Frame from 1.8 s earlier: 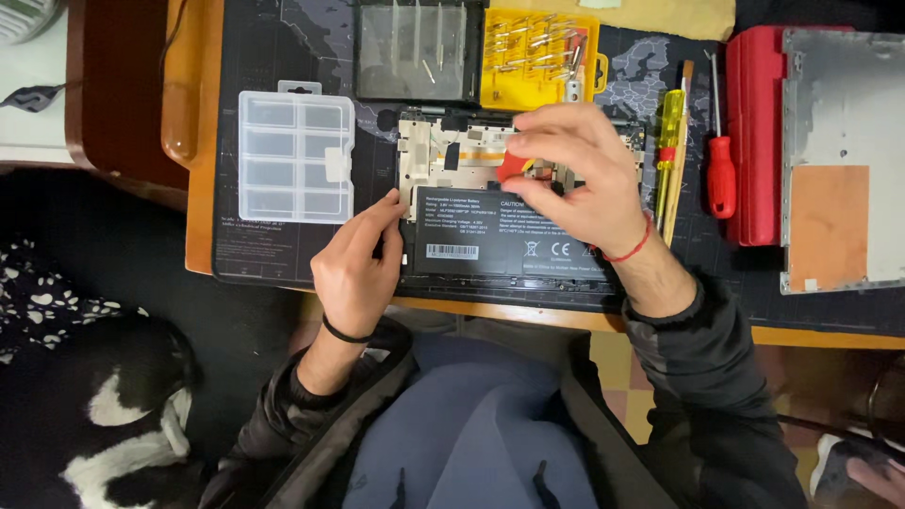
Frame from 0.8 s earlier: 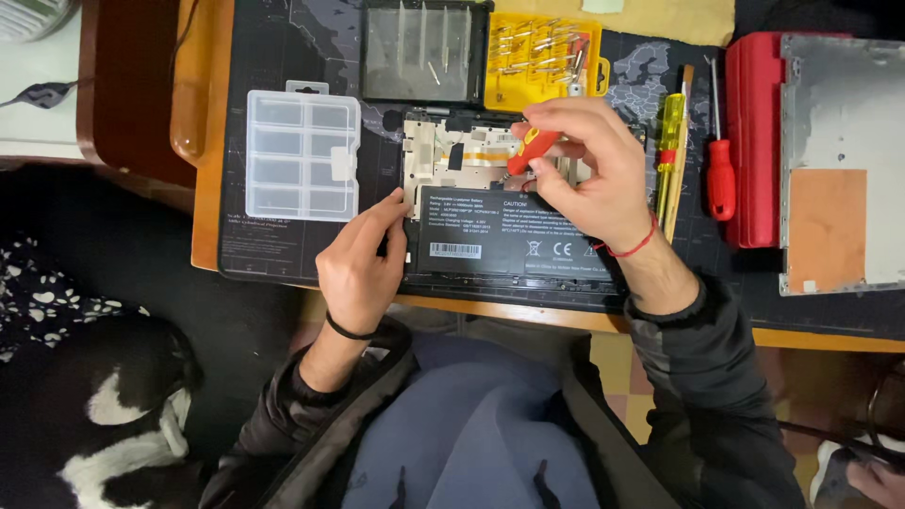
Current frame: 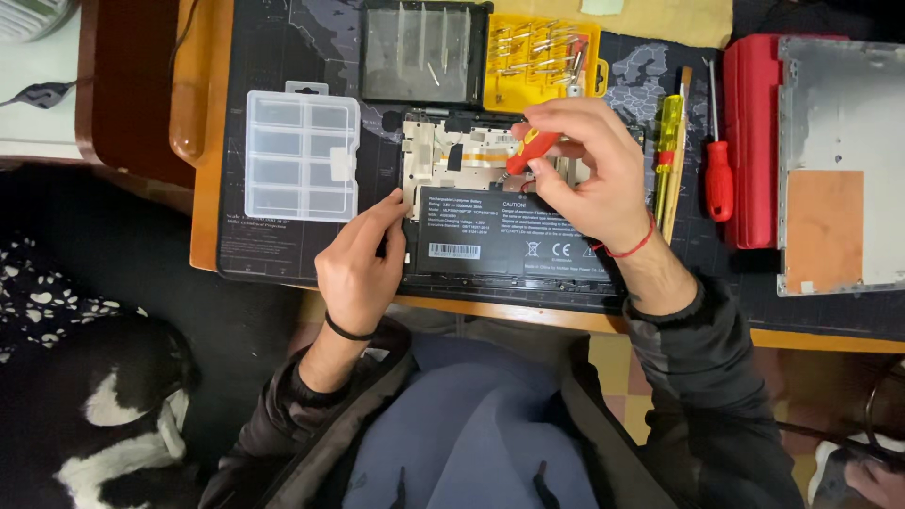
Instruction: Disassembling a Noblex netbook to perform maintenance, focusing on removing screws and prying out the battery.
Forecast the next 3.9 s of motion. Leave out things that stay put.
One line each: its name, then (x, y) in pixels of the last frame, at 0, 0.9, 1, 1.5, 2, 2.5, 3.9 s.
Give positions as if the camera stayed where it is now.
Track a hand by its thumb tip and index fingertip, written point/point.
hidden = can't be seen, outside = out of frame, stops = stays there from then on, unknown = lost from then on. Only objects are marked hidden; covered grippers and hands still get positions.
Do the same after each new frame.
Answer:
red and yellow precision screwdriver: (529, 150) (530, 149) (530, 149) (535, 147) (576, 116) (578, 116) (660, 233)
left hand: (393, 214)/(408, 207) (394, 215)/(409, 208) (394, 215)/(409, 208) (394, 215)/(409, 206) (481, 202)/(482, 175) (515, 195)/(520, 174) (543, 231)/(544, 218)
right hand: (531, 156)/(534, 120) (531, 155)/(534, 119) (532, 156)/(534, 120) (535, 154)/(543, 113) (593, 112)/(609, 64) (600, 110)/(614, 63) (660, 255)/(685, 274)

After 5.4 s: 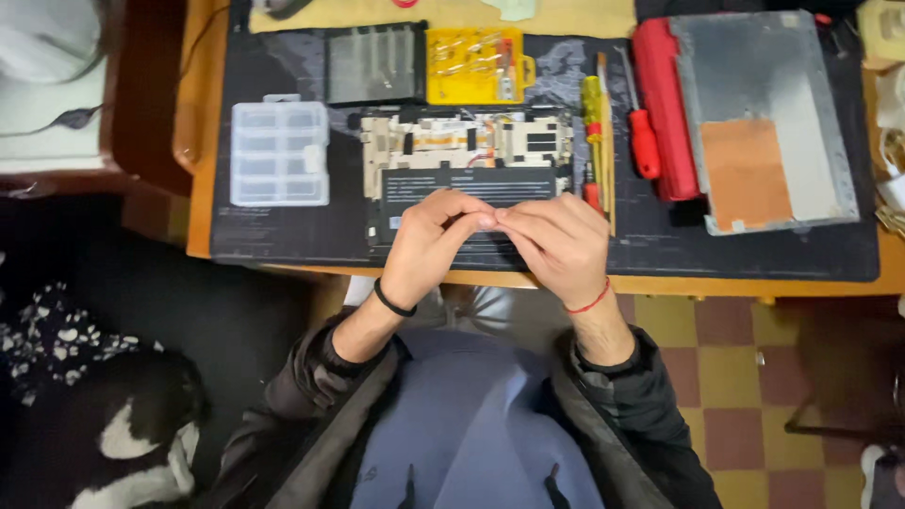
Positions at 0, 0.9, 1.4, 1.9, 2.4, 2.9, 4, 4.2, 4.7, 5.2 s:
clear plastic compartment box: (280, 153) (293, 161) (296, 162) (337, 169) (341, 179) (340, 155) (336, 172) (360, 163) (406, 151) (396, 145)
left hand: (490, 213)/(496, 215) (299, 210)/(282, 177) (285, 219)/(268, 186) (310, 221)/(314, 202) (324, 166)/(316, 127) (320, 174)/(316, 118) (160, 152)/(155, 128) (181, 144)/(179, 121) (235, 144)/(242, 112) (308, 171)/(299, 148)
right hand: (501, 217)/(498, 219) (342, 222)/(346, 224) (354, 212)/(353, 216) (355, 217)/(358, 218) (356, 227)/(356, 230) (351, 232)/(351, 229) (388, 218)/(392, 221) (415, 204)/(415, 210) (451, 190)/(451, 192) (432, 185)/(428, 184)

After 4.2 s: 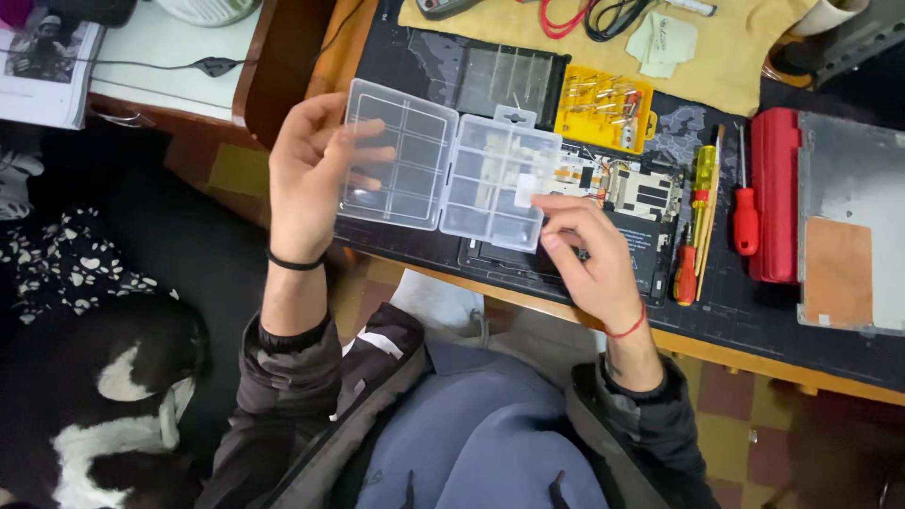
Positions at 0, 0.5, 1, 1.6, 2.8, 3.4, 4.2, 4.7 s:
clear plastic compartment box: (496, 182) (535, 179) (525, 171) (472, 168) (433, 163) (432, 160) (430, 148) (430, 148)
left hand: (348, 128)/(348, 104) (384, 136)/(393, 106) (447, 179)/(454, 157) (432, 214)/(451, 211) (401, 206)/(415, 203) (400, 206)/(417, 202) (409, 193)/(425, 189) (495, 227)/(508, 227)
right hand: (547, 236)/(542, 240) (580, 229)/(578, 230) (560, 219)/(556, 217) (505, 211)/(501, 209) (459, 160)/(457, 164) (456, 166)/(448, 167) (610, 213)/(600, 207) (729, 267)/(724, 255)

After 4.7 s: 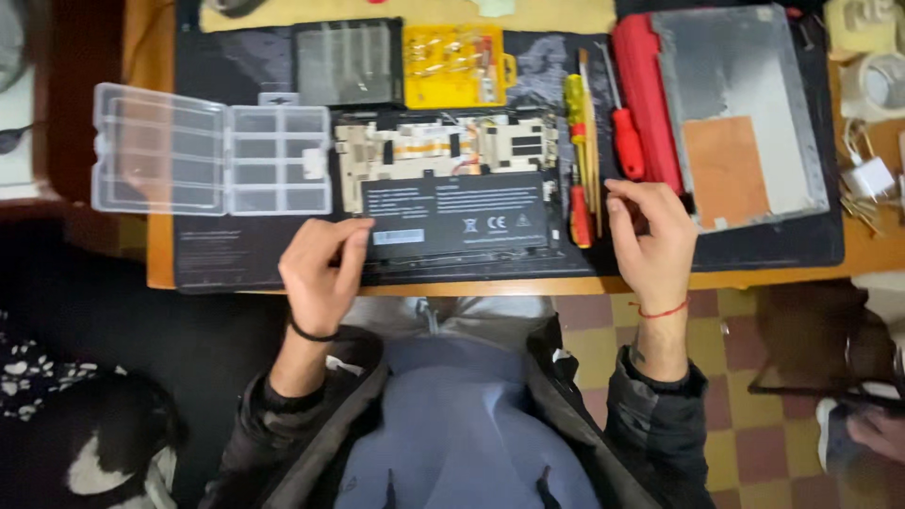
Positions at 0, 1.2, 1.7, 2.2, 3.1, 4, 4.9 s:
red and yellow precision screwdriver: (578, 212) (633, 194) (594, 159) (599, 159) (585, 163) (579, 179) (581, 185)
left hand: (361, 229)/(376, 224) (340, 222)/(363, 225) (337, 221)/(350, 216) (325, 222)/(340, 218) (326, 219)/(338, 218) (325, 217)/(346, 217) (328, 216)/(347, 215)
right hand: (615, 196)/(606, 185) (648, 190)/(654, 170) (616, 149)/(602, 121) (588, 169)/(607, 119) (586, 169)/(583, 138) (573, 189)/(577, 159) (583, 184)/(568, 176)

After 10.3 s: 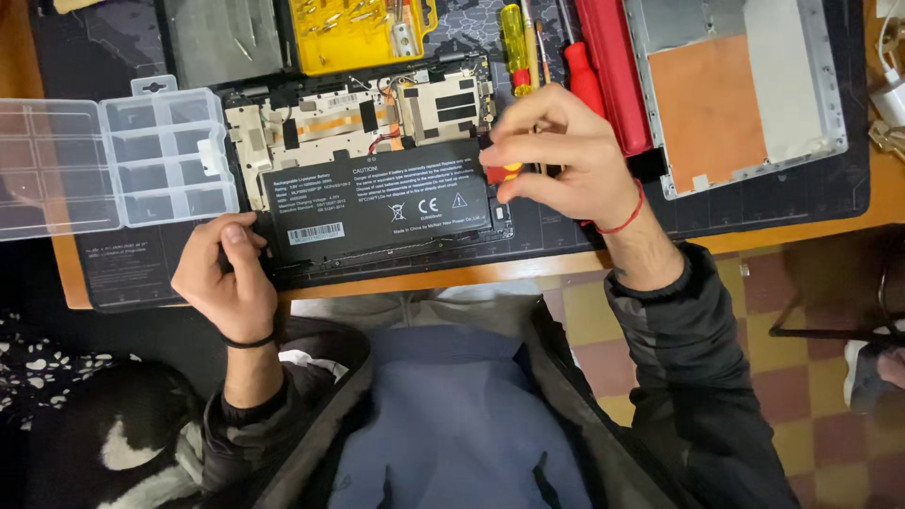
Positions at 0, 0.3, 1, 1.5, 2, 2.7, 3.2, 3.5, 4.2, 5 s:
red and yellow precision screwdriver: (502, 170) (503, 171) (505, 168) (531, 128) (502, 149) (533, 134) (492, 195) (491, 187) (401, 160) (356, 183)
left hand: (224, 223)/(254, 218) (226, 222)/(254, 218) (231, 225)/(254, 219) (227, 226)/(252, 219) (229, 224)/(251, 214) (224, 224)/(250, 215) (224, 226)/(251, 216) (240, 224)/(265, 216) (318, 205)/(323, 191) (272, 221)/(259, 212)
right hand: (494, 185)/(485, 156) (502, 174)/(485, 154) (508, 170)/(484, 142) (541, 134)/(538, 77) (499, 154)/(500, 107) (516, 143)/(508, 96) (489, 189)/(480, 189) (474, 185)/(467, 187) (388, 189)/(365, 161) (364, 188)/(383, 149)

